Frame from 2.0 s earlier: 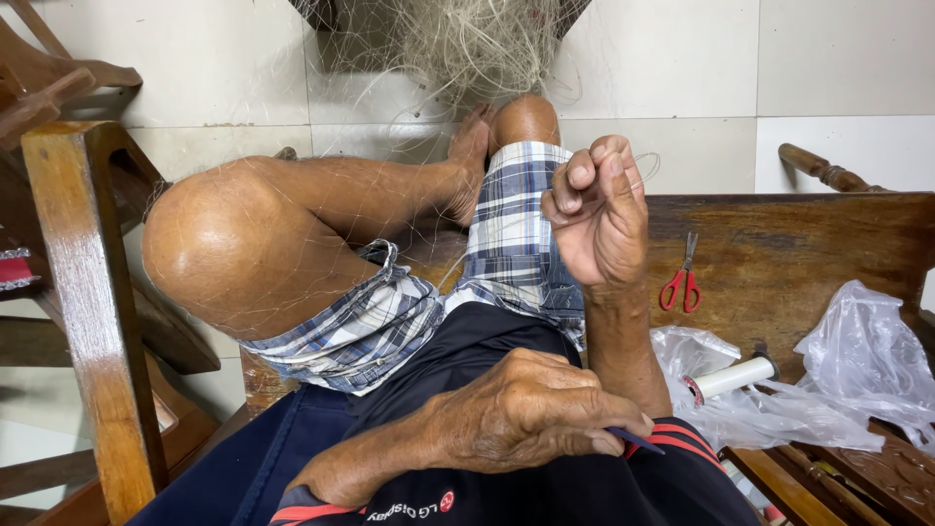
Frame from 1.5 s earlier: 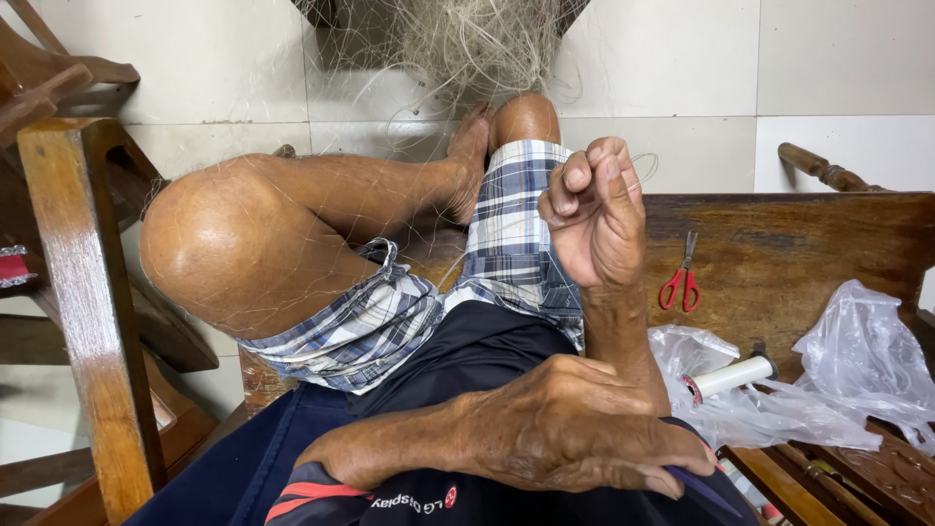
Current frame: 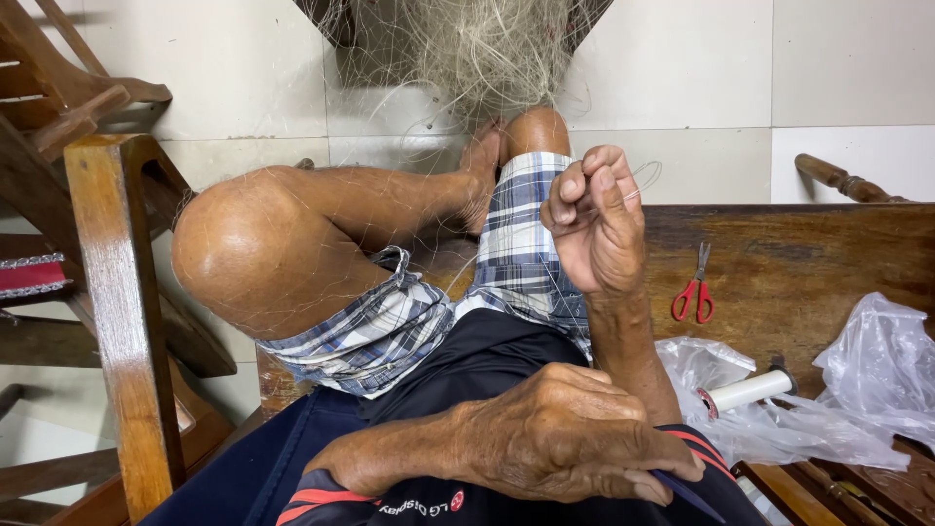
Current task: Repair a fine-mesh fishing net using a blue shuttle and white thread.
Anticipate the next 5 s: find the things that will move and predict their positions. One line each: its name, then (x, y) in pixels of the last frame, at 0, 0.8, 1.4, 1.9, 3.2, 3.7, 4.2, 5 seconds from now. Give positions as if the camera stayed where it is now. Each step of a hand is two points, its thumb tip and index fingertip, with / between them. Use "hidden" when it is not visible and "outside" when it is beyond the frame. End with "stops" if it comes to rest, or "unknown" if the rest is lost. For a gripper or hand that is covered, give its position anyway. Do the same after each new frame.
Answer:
blue netting shuttle: (675, 487) (678, 482) (686, 460) (695, 475) (518, 225) hidden hidden (549, 247)
fine-mesh fishing net: (485, 61) (478, 62) (469, 65) (470, 63) (490, 52) (501, 53) stops
left hand: (660, 502)/(695, 462) (659, 497)/(696, 460) (667, 477)/(701, 447) (669, 489)/(709, 460) (487, 240)/(495, 213) (532, 182)/(520, 204) (528, 202)/(534, 207) (530, 226)/(531, 215)
right hand: (599, 174)/(592, 170) (526, 225)/(534, 154) (510, 225)/(508, 199) (506, 225)/(509, 221) (549, 223)/(550, 224) (567, 237)/(565, 238) (560, 243)/(566, 246) (561, 250)/(562, 255)

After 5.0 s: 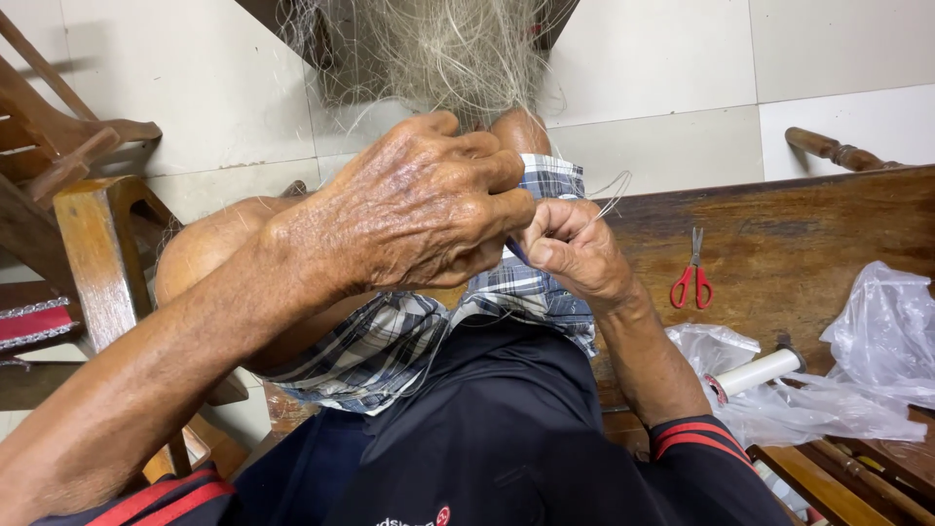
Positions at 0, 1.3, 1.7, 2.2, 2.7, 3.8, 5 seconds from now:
blue netting shuttle: (516, 248) (551, 336) (643, 457) (670, 458) hidden (487, 212) (474, 290)
fine-mesh fishing net: (453, 61) (435, 65) (435, 71) (432, 71) (437, 68) (445, 68) (443, 80)
left hand: (496, 229)/(494, 219) (578, 388)/(599, 376) (636, 420)/(638, 426) (666, 421)/(670, 427) (530, 352)/(560, 346) (474, 233)/(501, 183) (491, 278)/(479, 247)
right hand: (532, 250)/(536, 255) (498, 250)/(502, 251) (496, 242)/(498, 248) (494, 249)/(497, 256) (500, 240)/(501, 244) (508, 234)/(508, 241) (512, 214)/(511, 219)

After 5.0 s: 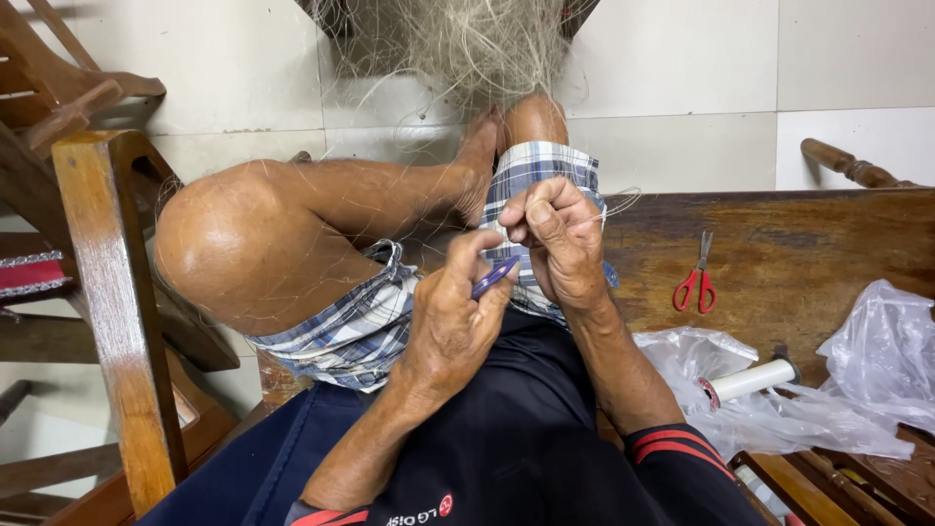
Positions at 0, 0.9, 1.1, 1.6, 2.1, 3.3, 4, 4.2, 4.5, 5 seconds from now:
blue netting shuttle: (492, 278) (504, 277) (509, 285) (515, 308) (514, 309) (513, 318) (519, 322) (515, 320) (494, 306) (381, 282)
left hand: (510, 267)/(501, 234) (520, 264)/(524, 259) (525, 269)/(529, 263) (527, 293)/(533, 289) (527, 297)/(533, 296) (523, 304)/(525, 309) (524, 307)/(522, 320) (521, 305)/(521, 317) (502, 292)/(505, 293) (399, 301)/(399, 260)
right hand: (535, 203)/(532, 208) (534, 212)/(520, 218) (539, 213)/(520, 216) (519, 223)/(525, 217) (524, 221)/(526, 216) (511, 219)/(515, 229) (510, 214)/(519, 225) (510, 212)/(518, 223) (519, 207)/(518, 210) (568, 188)/(550, 176)

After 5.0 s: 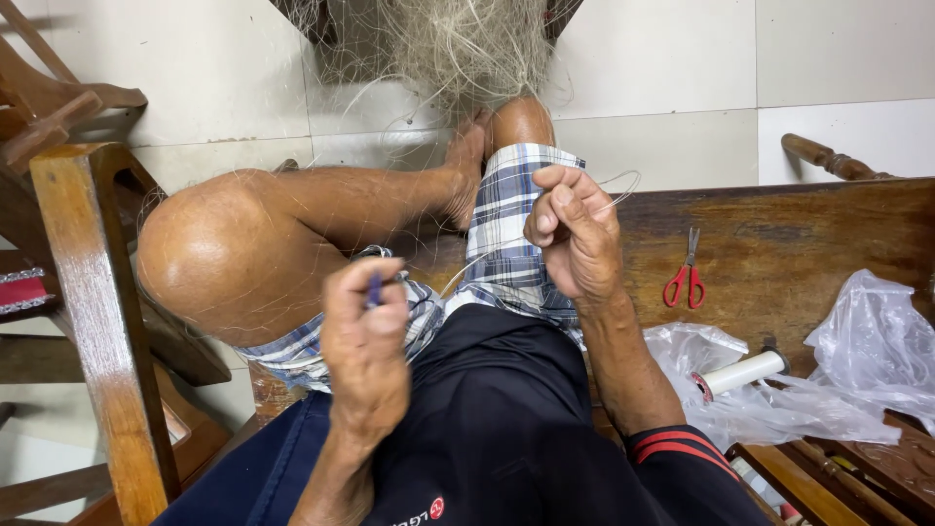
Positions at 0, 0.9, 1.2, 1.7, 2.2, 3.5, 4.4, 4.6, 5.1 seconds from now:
blue netting shuttle: (374, 291) (245, 262) (252, 237) (319, 196) (471, 179) (550, 170) (548, 164) (565, 166) (560, 200)
fine-mesh fishing net: (459, 58) (471, 55) (475, 52) (487, 42) (482, 27) outside (499, 14) (512, 15) (508, 21)
left hand: (393, 309)/(391, 268) (266, 276)/(271, 243) (271, 256)/(266, 223) (324, 223)/(305, 195) (441, 195)/(433, 188) (492, 187)/(514, 175) (505, 172)/(516, 158) (526, 171)/(537, 151) (514, 194)/(529, 184)
right hand: (558, 191)/(539, 179) (590, 185)/(578, 183) (603, 187)/(592, 183) (604, 187)/(589, 183) (606, 186)/(590, 185) (618, 197)/(600, 191) stops

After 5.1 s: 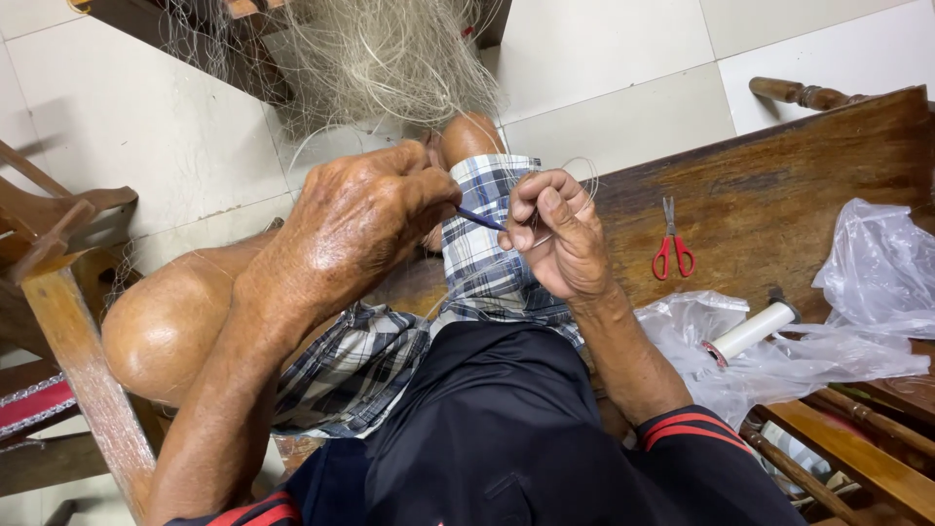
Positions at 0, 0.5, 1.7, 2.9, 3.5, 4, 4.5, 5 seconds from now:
blue netting shuttle: (476, 218) (477, 236) (479, 249) (459, 235) (488, 315) (495, 334) (459, 376) (472, 370)
fine-mesh fishing net: (389, 64) (375, 73) (358, 75) (356, 83) (353, 95) (351, 101) stops
left hand: (431, 222)/(441, 210) (448, 216)/(450, 218) (465, 235)/(442, 225) (509, 309)/(512, 298) (527, 394)/(530, 398) (534, 411)/(531, 412) (463, 384)/(480, 363) (499, 379)/(517, 356)
right hand: (545, 196)/(528, 196) (532, 199)/(515, 201) (487, 218)/(472, 215) (485, 216)/(466, 190) (485, 210)/(455, 201) (486, 213)/(453, 212) (484, 215)/(460, 217) (480, 222)/(464, 222)

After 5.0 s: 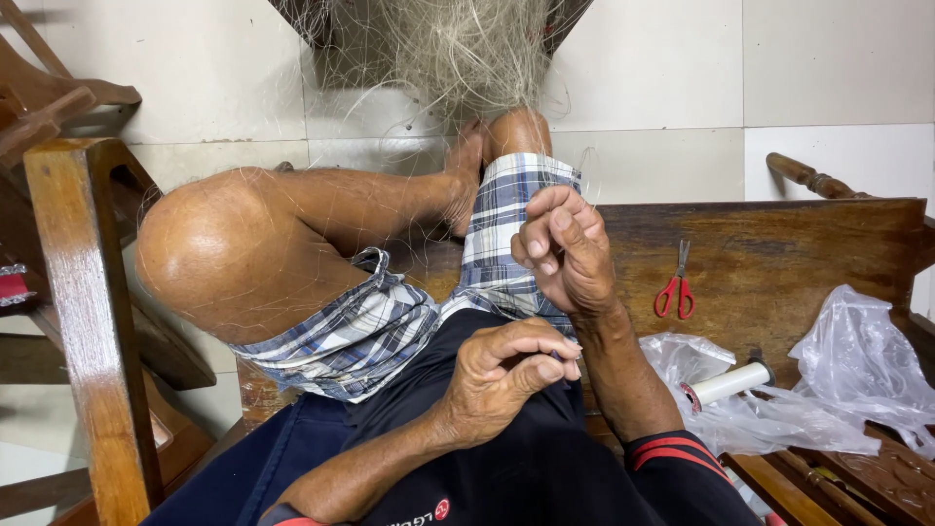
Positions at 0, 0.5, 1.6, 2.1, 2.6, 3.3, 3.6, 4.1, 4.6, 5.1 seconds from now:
blue netting shuttle: (529, 355) (541, 330) hidden (492, 241) (516, 255) (501, 252) (554, 318) (605, 387) (665, 415) (712, 408)
left hand: (560, 369)/(576, 351) (537, 334)/(561, 318) (456, 225)/(458, 227) (473, 239)/(479, 245) (482, 249)/(499, 245) (525, 259)/(529, 244) (582, 342)/(596, 333) (636, 443)/(662, 443) (677, 428)/(695, 425) (727, 404)/(737, 410)
right hand: (558, 214)/(535, 210) (548, 211)/(537, 214) (538, 219)/(531, 221) (542, 217)/(535, 221) (539, 216)/(532, 221) (534, 217)/(524, 220) (532, 228)/(521, 230) (542, 235)/(525, 238) (561, 261)/(539, 238) (537, 267)/(533, 215)

